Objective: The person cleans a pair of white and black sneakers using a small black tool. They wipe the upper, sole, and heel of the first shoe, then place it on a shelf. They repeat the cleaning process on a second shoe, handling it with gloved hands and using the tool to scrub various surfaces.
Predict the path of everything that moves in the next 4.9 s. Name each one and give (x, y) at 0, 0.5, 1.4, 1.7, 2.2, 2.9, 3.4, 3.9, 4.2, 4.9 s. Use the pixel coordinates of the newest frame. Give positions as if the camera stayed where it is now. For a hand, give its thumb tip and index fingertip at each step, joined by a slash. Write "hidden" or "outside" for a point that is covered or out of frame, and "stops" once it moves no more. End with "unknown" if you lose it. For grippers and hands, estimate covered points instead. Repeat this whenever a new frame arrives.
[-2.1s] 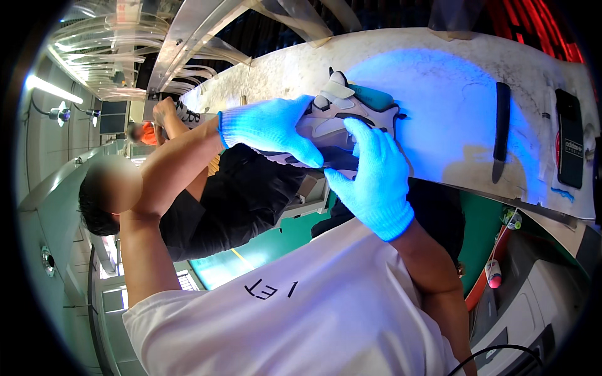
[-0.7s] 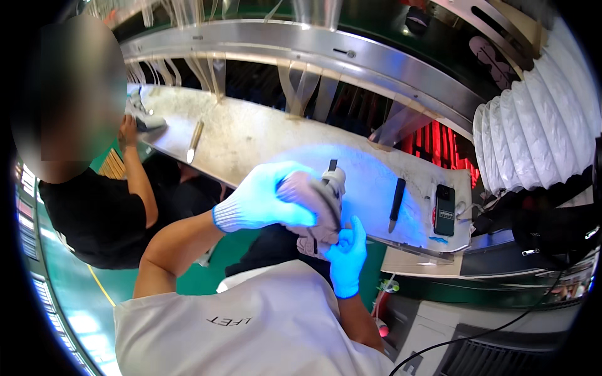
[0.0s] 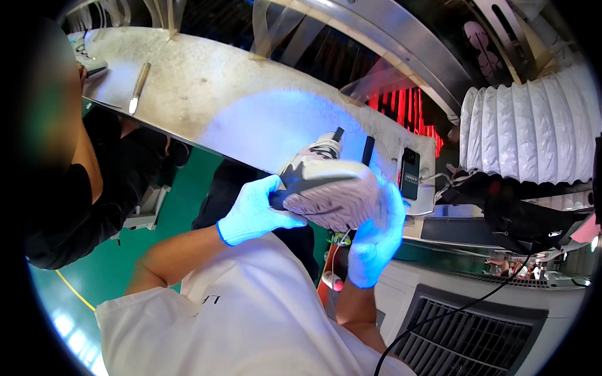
white and black sneaker with pink sole: (327, 188) (282, 187) (312, 200) (314, 203) (319, 210) (309, 184) (307, 188) (317, 172) (313, 135) (304, 151)
left hand: (302, 221)/(294, 193) (272, 249)/(254, 212) (322, 275)/(335, 239) (324, 280)/(333, 249) (326, 277)/(339, 259) (324, 259)/(337, 233) (294, 247)/(286, 222) (336, 231)/(345, 203) (321, 190)/(330, 167) (288, 181)/(299, 167)
right hand: (343, 234)/(379, 184) (255, 249)/(294, 188) (294, 278)/(332, 239) (301, 280)/(339, 249) (326, 278)/(342, 254) (311, 265)/(333, 218) (298, 269)/(312, 225) (323, 240)/(350, 198) (313, 202)/(336, 171) (306, 202)/(331, 164)

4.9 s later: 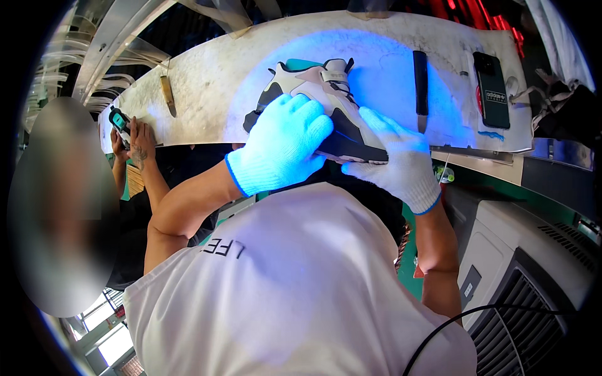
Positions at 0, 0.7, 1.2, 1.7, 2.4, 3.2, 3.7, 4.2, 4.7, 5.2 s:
white and black sneaker with pink sole: (322, 108) (315, 86) (312, 114) (316, 82) (353, 72) (375, 111) (375, 111) (422, 118) (435, 135) (388, 186)
left hand: (317, 150)/(319, 132) (327, 141)/(327, 111) (278, 84)/(285, 57) (257, 117)/(273, 49) (297, 114)/(283, 46) (307, 151)/(311, 67) (314, 141)/(318, 65) (371, 144)/(373, 85) (385, 122)/(374, 106) (373, 230)/(378, 202)
right hand: (349, 167)/(366, 111) (333, 148)/(348, 98) (377, 119)/(399, 95) (387, 42)/(351, 49) (398, 124)/(385, 12) (390, 200)/(414, 50) (418, 200)/(422, 48) (500, 179)/(450, 51) (485, 149)/(486, 68) (445, 243)/(471, 127)

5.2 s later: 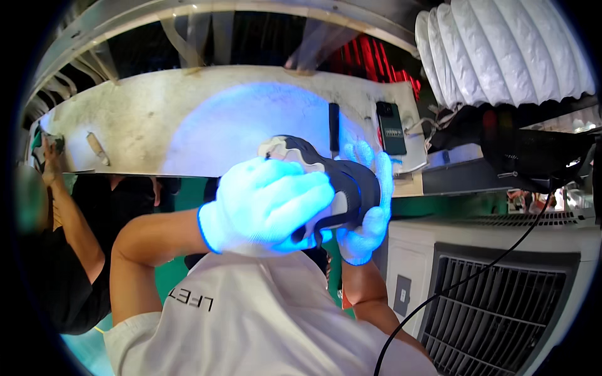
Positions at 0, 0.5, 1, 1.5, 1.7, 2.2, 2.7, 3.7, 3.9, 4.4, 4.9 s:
white and black sneaker with pink sole: (329, 186) (311, 180) (282, 178) (220, 164) (214, 161) (203, 153) (204, 142) (192, 150) (189, 148) (203, 140) (218, 138)
black-handled knife: (334, 132) (334, 132) (334, 132) (322, 122) (296, 140) (251, 134) (261, 133) (240, 144) (225, 140) hidden hidden
left hand: (322, 222)/(331, 187) (313, 224)/(322, 216) (263, 214)/(262, 126) (208, 221)/(193, 136) (201, 223)/(188, 133) (215, 215)/(191, 117) (206, 202)/(196, 122) (206, 196)/(169, 121) (203, 187)/(173, 121) (181, 141)/(172, 103) (221, 104)/(217, 104)
right hand: (378, 213)/(378, 148) (393, 200)/(377, 152) (323, 242)/(338, 162) (314, 125)/(331, 106) (292, 123)/(291, 123) (296, 73)/(257, 94) (310, 87)/(279, 101) (267, 79)/(253, 102) (233, 76)/(225, 99) (274, 74)/(273, 73) (305, 91)/(303, 100)

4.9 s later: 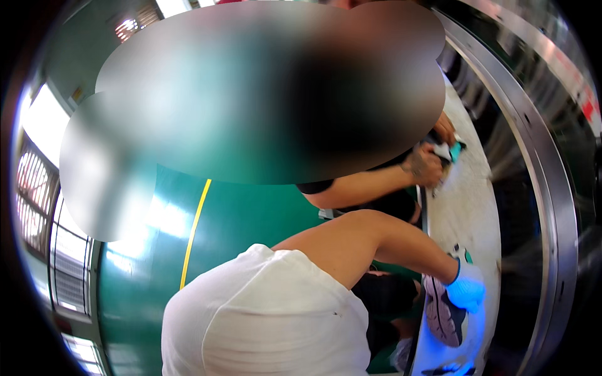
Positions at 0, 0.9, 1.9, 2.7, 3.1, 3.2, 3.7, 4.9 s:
white and black sneaker with pink sole: (448, 303) (465, 338) (449, 338) stops
black-handled knife: hidden hidden (456, 371) (448, 365) (461, 360) (463, 358) (457, 367) (458, 373)
left hand: (476, 304)/(474, 296) (449, 327)/(483, 326) (424, 338)/(483, 337) (418, 343)/(462, 334) (418, 343)/(460, 334) (417, 345)/(459, 335) (414, 345)/(461, 334) (415, 351)/(450, 343)
right hand: (475, 360)/(468, 358) (480, 355)/(481, 347) outside/(483, 371) outside/(469, 367) (485, 357)/(473, 353) (492, 343)/(478, 343) (480, 364)/(470, 359) (476, 367)/(466, 365)

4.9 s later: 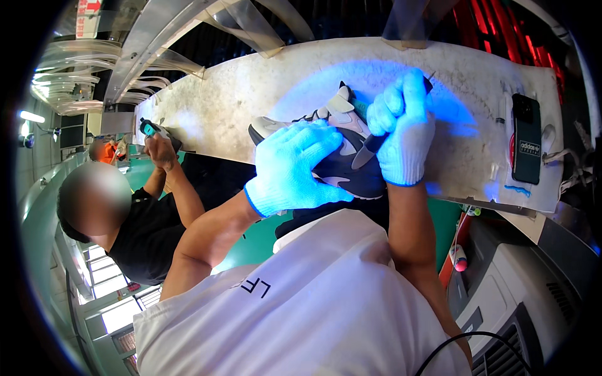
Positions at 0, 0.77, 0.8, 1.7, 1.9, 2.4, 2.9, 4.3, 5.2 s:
white and black sneaker with pink sole: (327, 146) (327, 137) (327, 137) (325, 136) (326, 137) (335, 141) (323, 157) (312, 168) (333, 134)
black-handled knife: (381, 134) (388, 133) (388, 133) (386, 130) (384, 134) (444, 82) (460, 108) stops
left hand: (347, 191)/(339, 140) (364, 196)/(358, 143) (364, 195)/(358, 144) (363, 198)/(356, 147) (364, 200)/(358, 150) (324, 187)/(328, 102) (323, 204)/(302, 134) (311, 197)/(295, 133) (326, 171)/(296, 95)
right hand: (413, 73)/(399, 97) (406, 65)/(385, 88) (405, 65)/(384, 88) (400, 59)/(379, 81) (399, 64)/(379, 85) (425, 78)/(450, 50) (342, 209)/(352, 141) (354, 210)/(351, 156) (369, 162)/(389, 97)

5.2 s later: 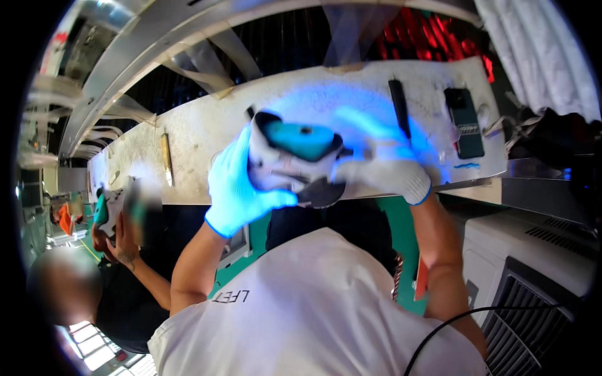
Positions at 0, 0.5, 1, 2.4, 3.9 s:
white and black sneaker with pink sole: (293, 162) (306, 118) (303, 116) (267, 104) hidden
black-handled knife: (401, 111) (384, 148) (357, 165) (392, 129) (390, 150)
left hand: (295, 196)/(257, 130) (293, 154)/(284, 103) (289, 149)/(279, 97) (242, 149)/(243, 126) unknown
right hand: (334, 178)/(340, 119) (368, 144)/(375, 130) (340, 161)/(350, 153) (393, 103)/(406, 92) (381, 123)/(389, 111)

